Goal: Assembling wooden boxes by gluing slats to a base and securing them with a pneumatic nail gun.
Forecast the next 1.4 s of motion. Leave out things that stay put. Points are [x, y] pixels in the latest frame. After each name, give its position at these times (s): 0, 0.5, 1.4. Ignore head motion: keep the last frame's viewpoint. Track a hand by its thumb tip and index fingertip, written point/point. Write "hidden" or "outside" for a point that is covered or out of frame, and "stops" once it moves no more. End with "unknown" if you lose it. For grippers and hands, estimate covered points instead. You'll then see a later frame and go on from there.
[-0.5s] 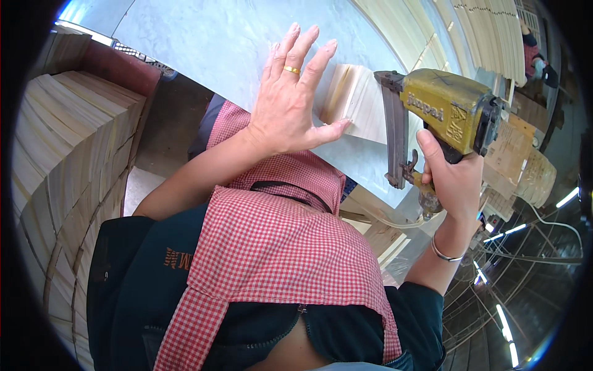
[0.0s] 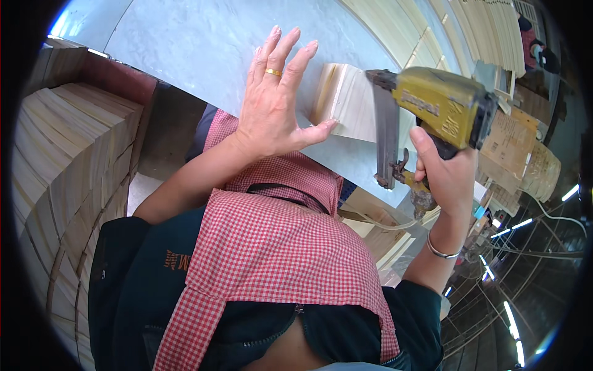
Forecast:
yellow pneumatic nail gun: [432, 113] [451, 134] [459, 135]
left hand: [328, 118]/[321, 47] [370, 131]/[386, 105] [367, 129]/[386, 100]
right hand: [418, 132]/[426, 130] [440, 146]/[442, 145] [448, 147]/[451, 146]

